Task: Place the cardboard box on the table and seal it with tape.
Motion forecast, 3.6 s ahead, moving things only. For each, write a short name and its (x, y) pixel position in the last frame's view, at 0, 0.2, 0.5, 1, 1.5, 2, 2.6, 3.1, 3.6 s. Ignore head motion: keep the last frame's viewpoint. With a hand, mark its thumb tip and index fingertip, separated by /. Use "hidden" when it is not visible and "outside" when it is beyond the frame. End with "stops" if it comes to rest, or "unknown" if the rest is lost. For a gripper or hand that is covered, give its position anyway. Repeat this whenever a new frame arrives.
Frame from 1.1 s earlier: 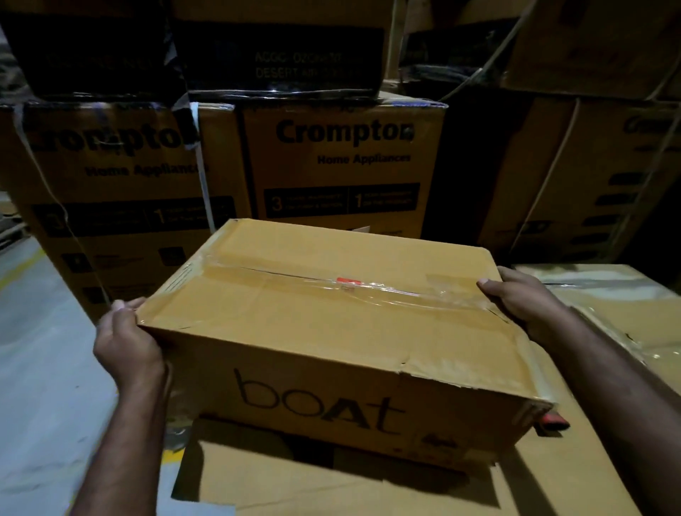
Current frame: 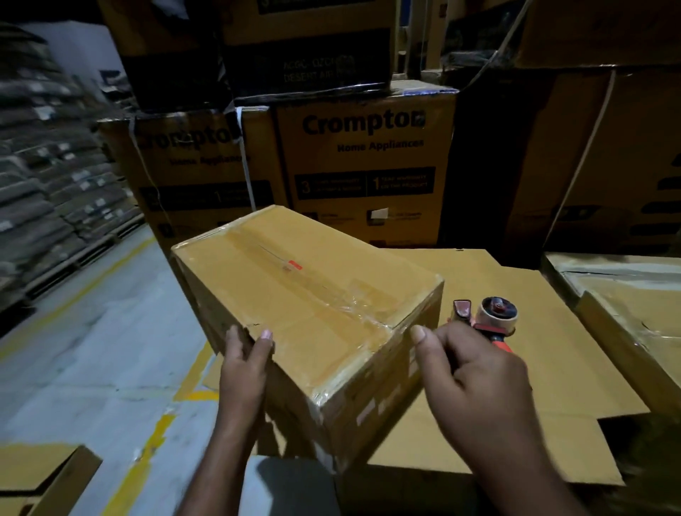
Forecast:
taped boAt cardboard box: (311, 319) (308, 321) (307, 320) (319, 310) (322, 286) (391, 212) (652, 269) outside outside
left hand: (274, 324)/(243, 334) (307, 332)/(248, 326) (302, 338)/(247, 323) (258, 342)/(260, 329) (234, 306)/(223, 281) (282, 217)/(282, 189) (475, 202)/(491, 170) outside outside
right hand: (417, 331)/(423, 367) (425, 284)/(429, 284) (396, 293)/(430, 267) (389, 298)/(395, 295) (407, 269)/(404, 270) (514, 215)/(499, 211) outside unknown

